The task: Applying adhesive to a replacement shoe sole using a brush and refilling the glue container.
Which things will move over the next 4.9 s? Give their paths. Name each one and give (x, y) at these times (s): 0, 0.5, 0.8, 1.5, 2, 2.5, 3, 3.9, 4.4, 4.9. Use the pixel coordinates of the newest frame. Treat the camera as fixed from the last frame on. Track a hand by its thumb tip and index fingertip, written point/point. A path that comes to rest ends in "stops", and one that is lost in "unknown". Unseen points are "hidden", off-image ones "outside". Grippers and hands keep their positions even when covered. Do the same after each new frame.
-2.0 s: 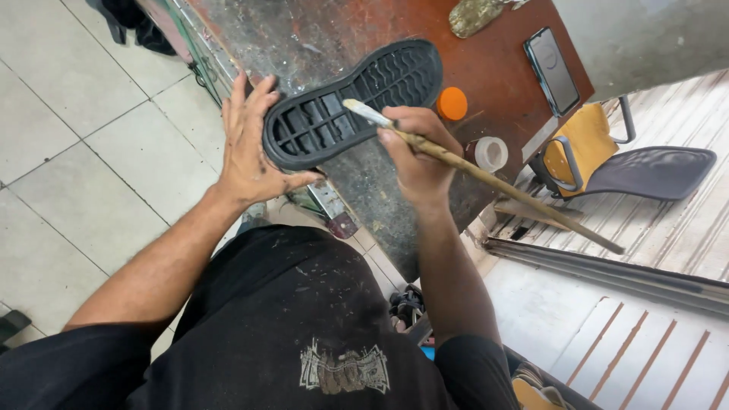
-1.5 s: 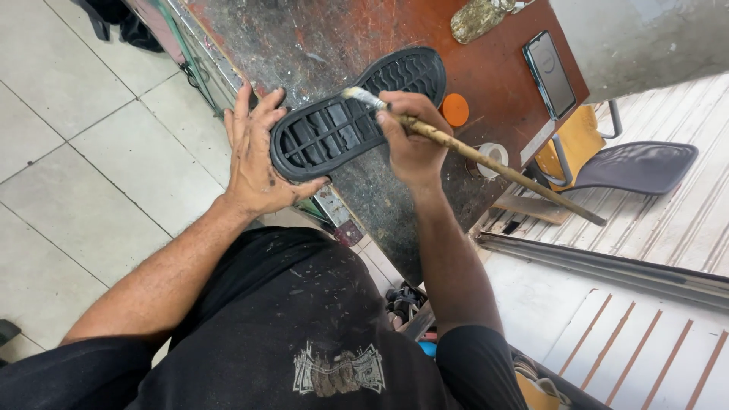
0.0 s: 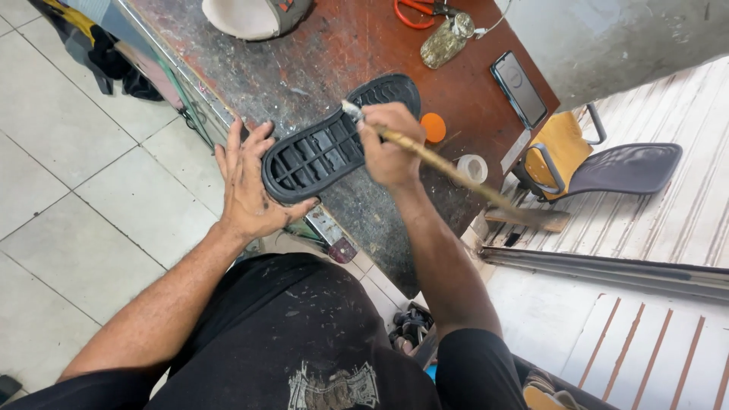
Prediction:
long wooden-handled brush: (442, 164) (456, 132) (441, 156) (464, 130) (432, 191) (429, 221) stops
left hand: (317, 203)/(276, 145) (314, 199)/(276, 146) (314, 199)/(275, 146) (312, 203)/(275, 135) (317, 195)/(268, 129) (254, 162)/(228, 167) (270, 359)/(306, 330) outside outside outside
right hand: (361, 120)/(366, 125) (391, 102)/(396, 104) (376, 116)/(380, 119) (390, 104)/(386, 121) (397, 230)/(430, 191) (390, 261)/(419, 251) outside outside outside outside

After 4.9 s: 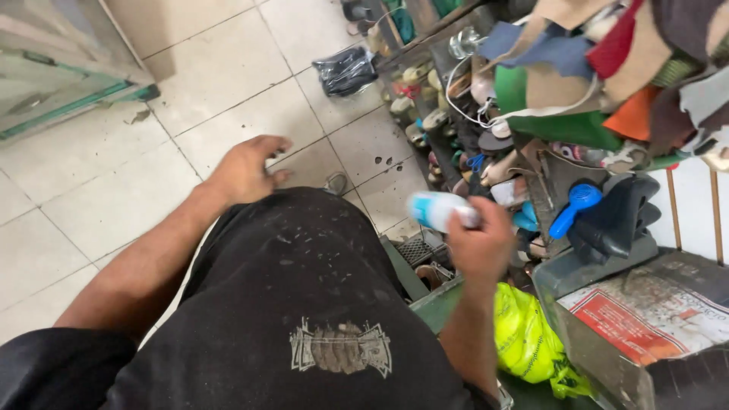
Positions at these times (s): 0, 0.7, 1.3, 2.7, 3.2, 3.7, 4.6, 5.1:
translucent plastic bottle with blue label: (439, 212) outside outside outside outside outside outside outside
small white bottle cap: (470, 216) hidden hidden hidden outside stops
left hand: (286, 177)/(286, 148) (46, 224)/(20, 175) outside outside outside outside outside unknown
right hand: (456, 215)/(471, 202) outside outside unknown

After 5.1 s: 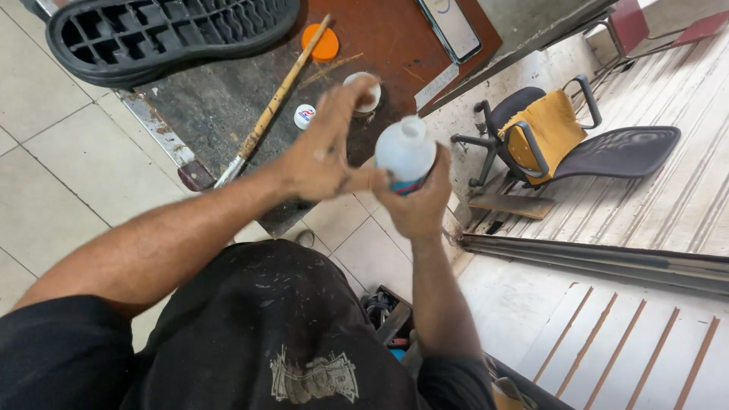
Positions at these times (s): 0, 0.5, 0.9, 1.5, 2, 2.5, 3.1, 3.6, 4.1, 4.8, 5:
translucent plastic bottle with blue label: (406, 159) (421, 111) (420, 104) (419, 96) (417, 93) (416, 93) (419, 91) (419, 90) (416, 92) (406, 106) (409, 105)
left hand: (389, 182)/(378, 83) (352, 106)/(365, 41) (350, 111)/(362, 43) (350, 113)/(358, 51) (350, 113)/(356, 54) (351, 113)/(355, 56) (350, 115)/(355, 57) (349, 114)/(354, 56) (350, 113)/(353, 58) stops
right hand: (372, 183)/(414, 142) (412, 140)/(442, 90) (419, 134)/(441, 77) (422, 126)/(439, 69) (423, 124)/(438, 66) (421, 122)/(437, 65) (425, 122)/(441, 63) (426, 120)/(441, 61) (424, 121)/(438, 64) (391, 137)/(424, 91) (388, 138)/(425, 94)

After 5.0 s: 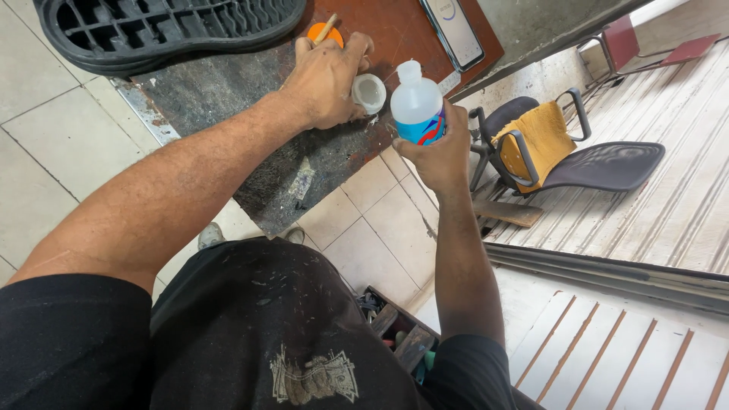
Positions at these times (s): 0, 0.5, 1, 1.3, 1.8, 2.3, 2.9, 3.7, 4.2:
translucent plastic bottle with blue label: (417, 112) (414, 114) (348, 168) (305, 193) (218, 197) (178, 209) (218, 264) outside outside
small white bottle cap: hidden hidden (307, 115) (307, 115) (307, 115) (303, 113) (278, 257) outside hidden
small translucent bottle stopper: hidden hidden hidden (361, 200) (243, 199) (235, 193) hidden hidden hidden
left hand: (361, 113)/(366, 56) (361, 124)/(338, 34) (364, 210)/(353, 138) (315, 227)/(312, 161) (231, 232)/(218, 162) (192, 246)/(184, 181) (214, 306)/(237, 241) outside outside
right hand: (395, 143)/(433, 101) (387, 141)/(425, 111) (358, 203)/(383, 167) (363, 215)/(363, 206) (252, 217)/(245, 194) (291, 127)/(303, 110) (266, 275)/(268, 255) outside outside

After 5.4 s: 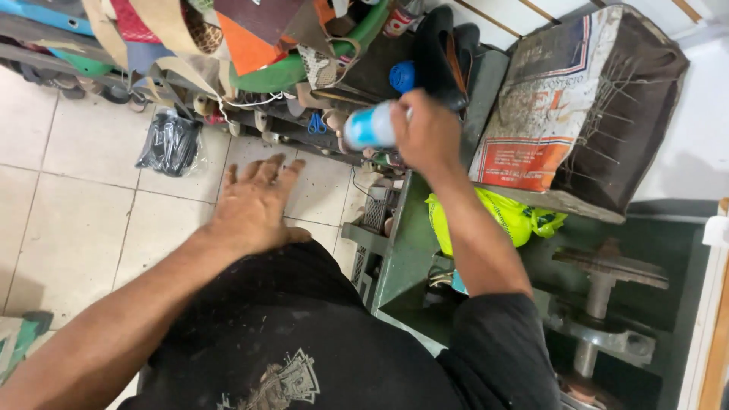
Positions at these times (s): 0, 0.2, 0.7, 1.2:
translucent plastic bottle with blue label: (376, 126) (392, 72) hidden hidden
left hand: (308, 239)/(301, 164) (267, 237)/(252, 179) (36, 273)/outside unknown
right hand: (392, 106)/(403, 104) (402, 54)/(413, 57) (388, 38)/(408, 29) (87, 243)/(98, 241)

